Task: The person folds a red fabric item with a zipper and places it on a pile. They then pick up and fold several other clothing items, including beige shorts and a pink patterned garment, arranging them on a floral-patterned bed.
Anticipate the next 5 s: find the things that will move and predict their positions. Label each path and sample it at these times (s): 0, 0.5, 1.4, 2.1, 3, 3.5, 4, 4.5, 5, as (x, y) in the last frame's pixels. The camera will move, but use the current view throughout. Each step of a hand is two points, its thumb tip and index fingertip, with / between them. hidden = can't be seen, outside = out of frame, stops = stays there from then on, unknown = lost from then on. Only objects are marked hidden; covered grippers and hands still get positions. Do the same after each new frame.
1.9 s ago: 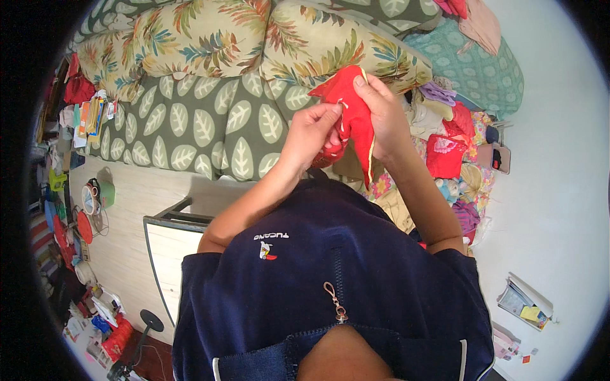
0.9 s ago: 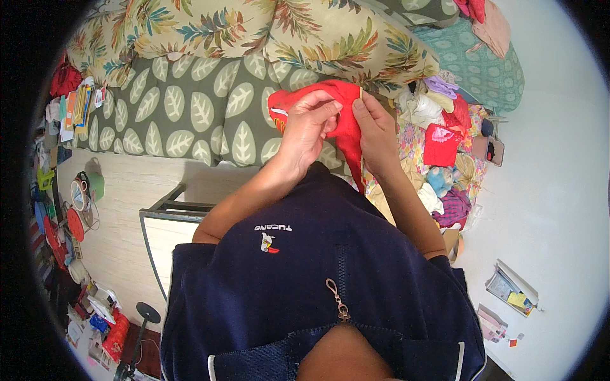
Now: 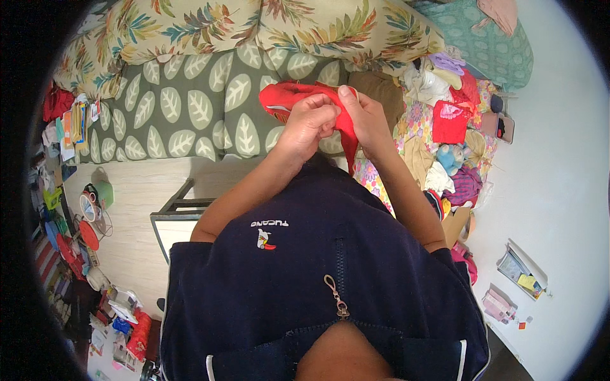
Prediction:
red floral zippered pillowcase: (315, 98) (318, 101) (317, 103) (366, 92) (312, 60) (312, 119) (300, 125) (302, 106) (298, 105)
left hand: (337, 108)/(333, 108) (336, 114)/(331, 116) (336, 110)/(339, 112) (276, 95)/(290, 102) (214, 28)/(223, 6) (211, 132)/(203, 101) (239, 178)/(237, 163) (238, 101)/(242, 99) (247, 121)/(237, 118)
right hand: (345, 90)/(340, 109) (353, 99)/(339, 104) (352, 96)/(343, 101) (428, 80)/(397, 64) (432, 72)/(419, 65) (413, 129)/(406, 119) (352, 170)/(351, 168) (364, 123)/(360, 122) (348, 125)/(354, 125)

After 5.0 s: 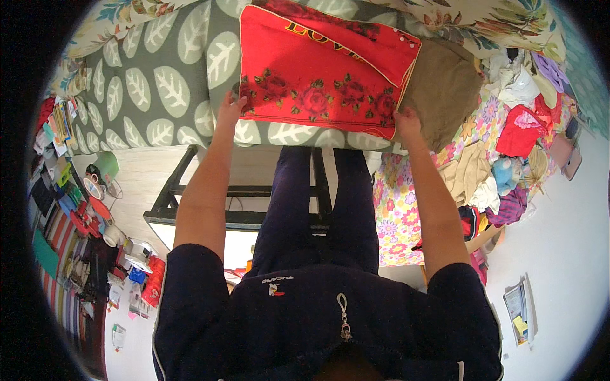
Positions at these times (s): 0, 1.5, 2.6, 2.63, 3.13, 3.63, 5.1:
red floral zippered pillowcase: (322, 71) (314, 85) (314, 103) (313, 105) (314, 110) (340, 130) hidden
left hand: (243, 96)/(231, 90) (254, 26)/(253, 21) (234, 122)/(239, 115) (234, 132)/(240, 124) (242, 105)/(225, 102) (309, 152)/(299, 115) (231, 205)/(234, 187)
right hand: (395, 110)/(403, 109) (401, 61)/(403, 55) (392, 142)/(390, 133) (386, 149)/(385, 139) (376, 121)/(381, 119) (351, 144)/(364, 129) (447, 151)/(449, 152)

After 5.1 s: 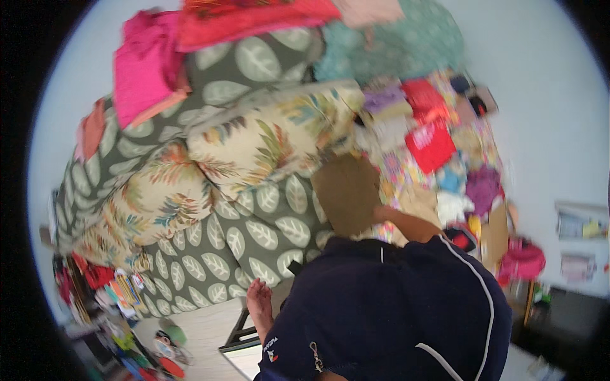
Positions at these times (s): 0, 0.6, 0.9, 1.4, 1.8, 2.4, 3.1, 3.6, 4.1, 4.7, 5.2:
left hand: (259, 283)/(260, 278) (258, 230)/(262, 227) (264, 265)/(268, 263) (297, 267)/(299, 263) (379, 249)/(379, 250) (332, 232)/(332, 233) (306, 239)/(306, 240) (301, 235)/(301, 238) (348, 254)/(346, 255) (362, 285)/(359, 283) (371, 267)/(367, 265)
right hand: (376, 217)/(381, 216) (369, 266)/(368, 266) (356, 278)/(358, 276) (386, 264)/(385, 261) (425, 260)/(423, 261) (402, 279)/(400, 280) (393, 278)/(393, 276) (391, 295)/(391, 294) (396, 301)/(395, 301) (414, 315)/(411, 315) (420, 312)/(418, 312)

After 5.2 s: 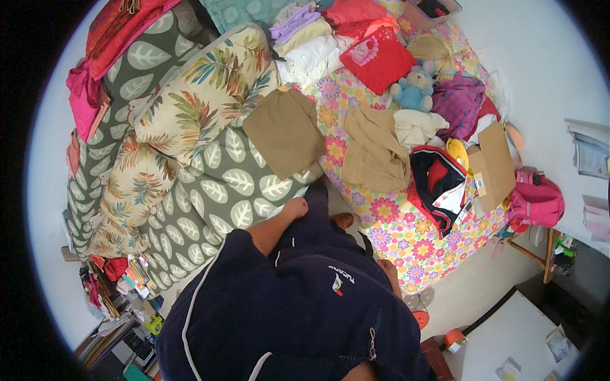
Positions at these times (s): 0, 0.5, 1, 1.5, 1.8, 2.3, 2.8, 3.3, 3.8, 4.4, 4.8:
crumpled pinkish-beige garment: (291, 12) (291, 12) (297, 9) (311, 28) (313, 31) (307, 20) (307, 16) (307, 17) (306, 24) stops
lavender garment: (295, 24) (295, 24) (304, 19) (310, 42) (305, 41) (312, 35) stops
pale yellow garment: (304, 37) (304, 37) (304, 37) (304, 37) (304, 37) (304, 37) (304, 37) (304, 37) (304, 37) (304, 37) (322, 32)
left hand: (307, 208)/(305, 207) (297, 105)/(286, 92) (297, 27)/(284, 12) (315, 56)/(312, 45) (316, 58)/(314, 45) (305, 37)/(292, 28) (305, 31)/(293, 15) (297, 23)/(292, 19) (310, 45)/(302, 23) (307, 38)/(298, 27) (309, 52)/(300, 29)
right hand: (378, 262)/(378, 261) (361, 229)/(361, 233) (350, 214)/(348, 218) (346, 212)/(343, 218) (345, 197)/(343, 202) (347, 193)/(346, 198) (347, 195)/(346, 201) (343, 195)/(341, 201) (337, 195)/(334, 200) (334, 88)/(329, 91) (309, 36)/(313, 38)

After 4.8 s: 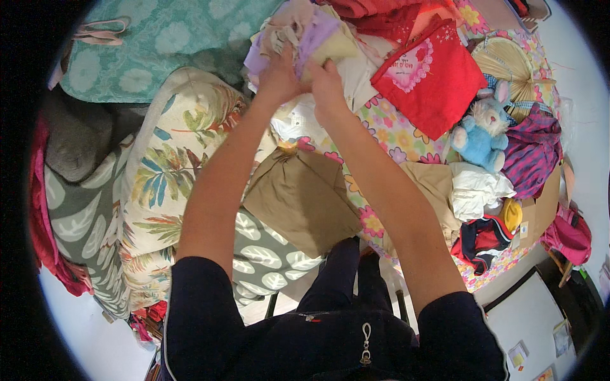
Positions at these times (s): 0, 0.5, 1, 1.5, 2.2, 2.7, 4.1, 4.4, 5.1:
lavender garment: (312, 36) (274, 18) (282, 17) (274, 14) (277, 6) outside hidden hidden hidden
pale yellow garment: (332, 46) (294, 40) (302, 35) (305, 20) (308, 18) (285, 11) (272, 14) (269, 19) (284, 24)
white printed shirt: (345, 86) (345, 86) (317, 80) (293, 65) (287, 60) (266, 60) (258, 71) (261, 74) (272, 79)
cream lace garment: hidden hidden hidden (348, 62) (329, 49) (317, 28) (302, 51) (302, 52) (308, 38)
black garment: hidden hidden hidden hidden (333, 74) (333, 74) (316, 68) (312, 71) (305, 60)
left hand: (312, 82)/(284, 39) (277, 55)/(274, 38) (285, 54)/(273, 37) (281, 50)/(274, 38) (275, 50)/(272, 40) (253, 46)/(259, 44) (264, 45)/(254, 31) (268, 48)/(257, 32) (283, 62)/(269, 32)
right hand: (307, 62)/(314, 55) (349, 101)/(347, 99) (323, 86)/(342, 75) (303, 70)/(316, 48) (286, 80)/(285, 73) (275, 72)/(297, 48) (319, 66)/(322, 67) (311, 58)/(331, 60) (298, 57)/(311, 55)

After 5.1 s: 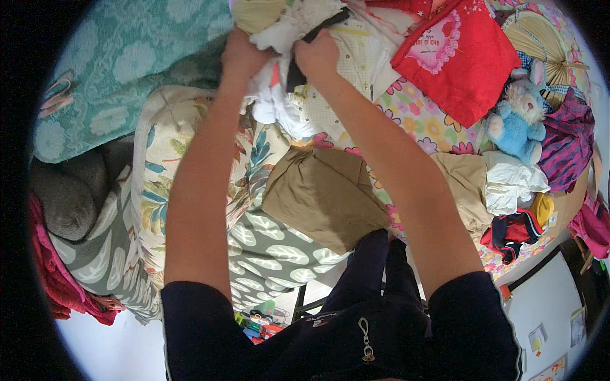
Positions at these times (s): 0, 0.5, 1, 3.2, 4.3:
white printed shirt: (270, 76) (264, 76) (260, 77) hidden (252, 36)
black garment: (307, 46) (319, 55) (316, 56) (326, 21) hidden
cream dotted garment: (343, 76) (342, 83) (337, 90) (293, 76) (267, 82)
plain white garment: (383, 62) (383, 62) (368, 60) (328, 59) (298, 49)
left hand: (281, 51)/(257, 19) (272, 48)/(253, 22) (268, 46)/(257, 24) unknown
right hand: (298, 42)/(315, 37) (349, 85)/(364, 76) (348, 81)/(377, 71) (349, 52)/(379, 60) (308, 67)/(349, 53)

